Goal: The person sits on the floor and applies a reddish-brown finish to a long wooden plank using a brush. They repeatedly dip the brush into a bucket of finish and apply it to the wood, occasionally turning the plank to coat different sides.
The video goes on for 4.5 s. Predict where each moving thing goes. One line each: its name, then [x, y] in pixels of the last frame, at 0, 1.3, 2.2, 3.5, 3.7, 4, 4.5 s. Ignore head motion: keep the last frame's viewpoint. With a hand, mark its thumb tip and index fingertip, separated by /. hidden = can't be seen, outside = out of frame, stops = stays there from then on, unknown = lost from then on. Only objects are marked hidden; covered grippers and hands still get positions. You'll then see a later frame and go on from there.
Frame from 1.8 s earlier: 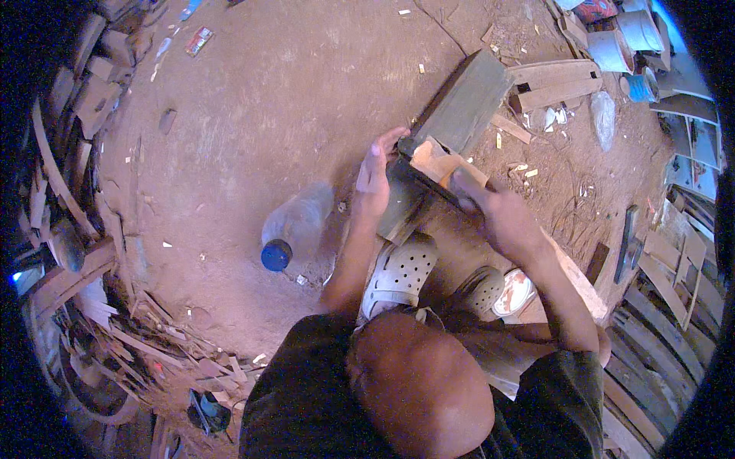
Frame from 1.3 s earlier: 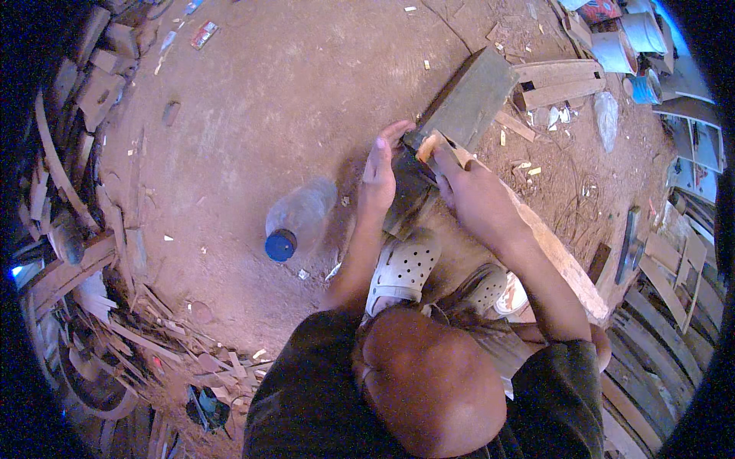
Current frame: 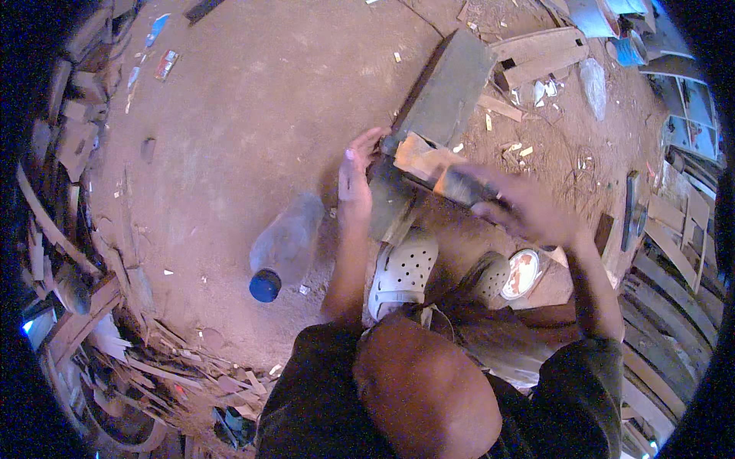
metal putty knife: [473, 190] [448, 129] [440, 160] [463, 130] [453, 120] [446, 120] [470, 116]
left hand: [348, 146]/[376, 128] [349, 137]/[409, 135] [356, 126]/[409, 130] [360, 122]/[416, 129] [359, 120]/[416, 130] [354, 123]/[398, 117] [353, 122]/[395, 115]
right hand: [482, 199]/[469, 176] [436, 147]/[452, 118] [461, 178]/[445, 144] [461, 137]/[470, 126] [447, 139]/[457, 114] [443, 138]/[453, 106] [485, 129]/[473, 106]

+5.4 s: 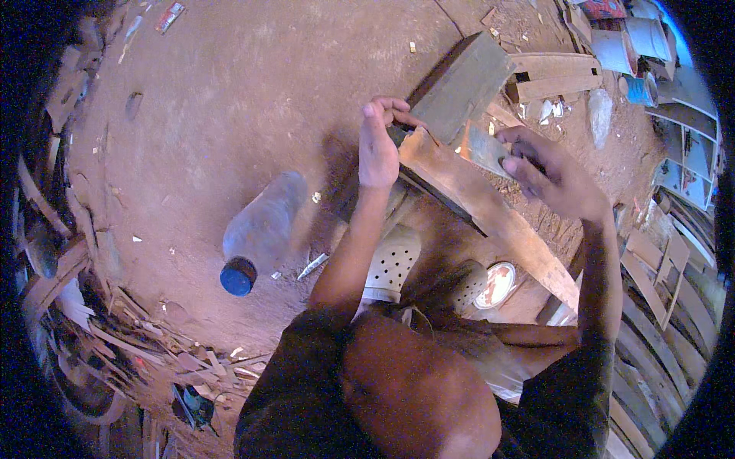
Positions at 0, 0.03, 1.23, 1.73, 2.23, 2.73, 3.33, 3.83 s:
metal putty knife: [498, 157] [502, 155] [489, 97] [452, 143] [483, 145] [459, 118] [460, 95] [490, 133]
right hand: [506, 167]/[496, 147] [508, 161]/[498, 147] [490, 104]/[498, 84] [466, 172]/[449, 133] [491, 148]/[486, 136] [448, 134]/[466, 111] [452, 103]/[470, 82] [496, 144]/[483, 120]

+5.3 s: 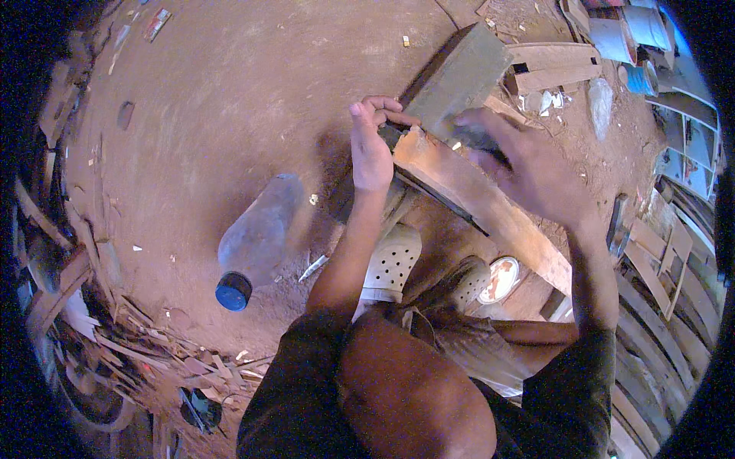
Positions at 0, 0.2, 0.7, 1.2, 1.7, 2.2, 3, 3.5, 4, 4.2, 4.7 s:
metal putty knife: [478, 139] [446, 142] [485, 163] [471, 128] [590, 168] [526, 368] [477, 335] [469, 333] [465, 334] [470, 335] [482, 343]
long curved wooden plank: [503, 220] [502, 228] [506, 226] [504, 225] [515, 228] [554, 269] [566, 280] [566, 281] [566, 281] [566, 280] [571, 290]
left hand: [350, 103]/[396, 106] [351, 102]/[401, 108] [355, 99]/[398, 106] [354, 101]/[399, 108] [384, 110]/[396, 107] [478, 304]/[470, 295] [508, 370]/[496, 364] [514, 371]/[503, 365] [519, 371]/[508, 363] [520, 372]/[510, 364] [527, 373]/[519, 363]
right hand: [484, 154]/[469, 122] [463, 166]/[446, 132] [496, 173]/[486, 153] [460, 131]/[472, 126] [596, 168]/[605, 150] [520, 379]/[527, 365] [471, 340]/[467, 339] [462, 340]/[460, 341] [461, 338]/[457, 340] [466, 342]/[461, 345] [480, 352]/[481, 344]

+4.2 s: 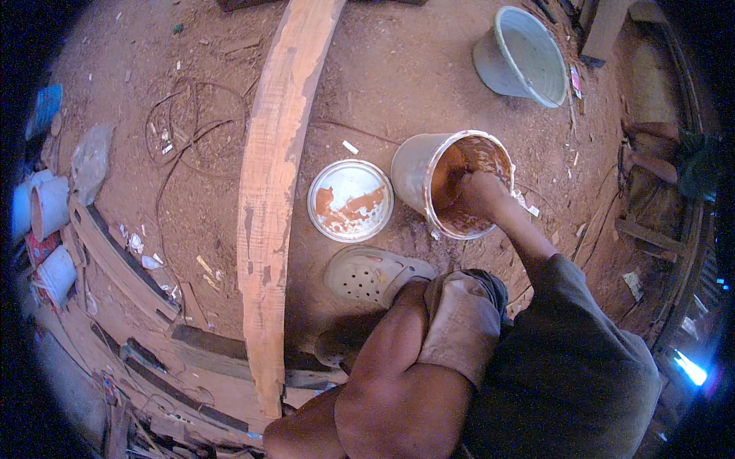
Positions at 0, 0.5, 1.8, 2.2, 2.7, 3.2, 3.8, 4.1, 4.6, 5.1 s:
metal putty knife: [457, 181] [459, 200] [455, 181] [466, 168] [477, 163] [457, 169] [458, 173] [491, 185] [496, 177] [491, 179]
long curved wooden plank: [273, 149] [277, 143] [271, 187] [266, 187] [273, 178] [271, 180] [269, 182] [269, 182] [270, 189] [268, 191]
left hand: [458, 319]/[444, 312] [464, 311]/[444, 305] [466, 310]/[429, 303] [466, 316]/[433, 310] [473, 308]/[440, 306] unknown
right hand: [467, 195]/[472, 196] [473, 208]/[461, 199] [462, 187]/[466, 183] [478, 175]/[470, 166] [488, 174]/[479, 154] [467, 177]/[459, 161] [463, 177]/[453, 162] [502, 187]/[492, 179] [509, 189]/[503, 181] [504, 183]/[500, 183]

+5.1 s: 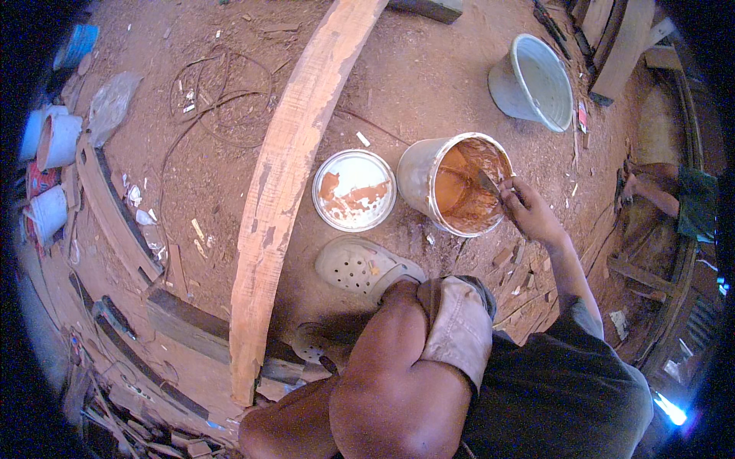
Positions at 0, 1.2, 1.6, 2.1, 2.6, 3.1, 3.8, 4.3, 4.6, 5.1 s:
metal putty knife: [493, 187] [503, 204] [382, 225] [232, 367] [217, 375] [224, 366] [208, 362] [226, 388] [230, 384] [214, 374]
long curved wooden plank: [292, 140] [296, 139] [228, 283] [243, 351] [241, 372] [242, 378] [244, 370] [246, 380] stops
left hand: [499, 302]/[460, 311] [530, 317]/[480, 326] [353, 400]/[341, 402] [234, 403]/[230, 377] [237, 398]/[236, 368] [241, 398]/[238, 367] [237, 396]/[235, 367] stops
right hand: [505, 192]/[501, 193] [500, 210]/[510, 200] [396, 232]/[388, 209] [226, 373]/[227, 359] [218, 379]/[204, 369] [230, 371]/[214, 360] [211, 366]/[195, 357] [227, 390]/[218, 386] [232, 387]/[222, 381] [209, 379]/[210, 370]

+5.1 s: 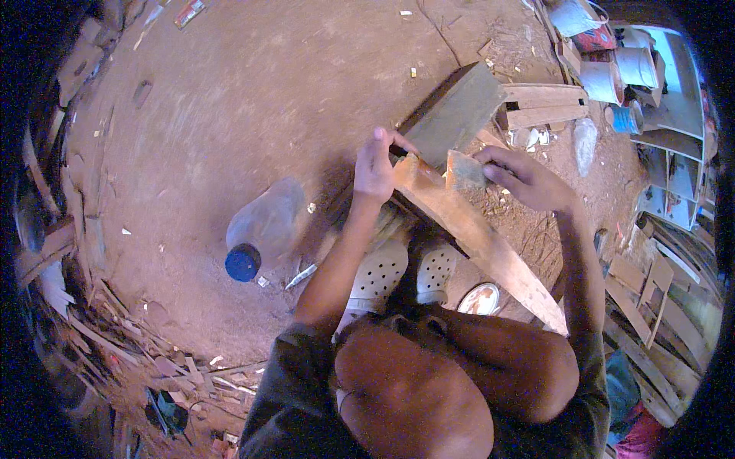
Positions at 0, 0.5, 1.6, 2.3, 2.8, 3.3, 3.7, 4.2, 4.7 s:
metal putty knife: [477, 173] [447, 151] [443, 175] [478, 177] [447, 151] [477, 128] [441, 167] [464, 206] [461, 158]
right hand: [487, 170]/[478, 168] [441, 165]/[450, 144] [446, 192]/[441, 161] [484, 178]/[476, 177] [436, 165]/[446, 143] [481, 139]/[483, 117] [454, 186]/[443, 157] [472, 217]/[461, 189] [455, 158]/[459, 158]

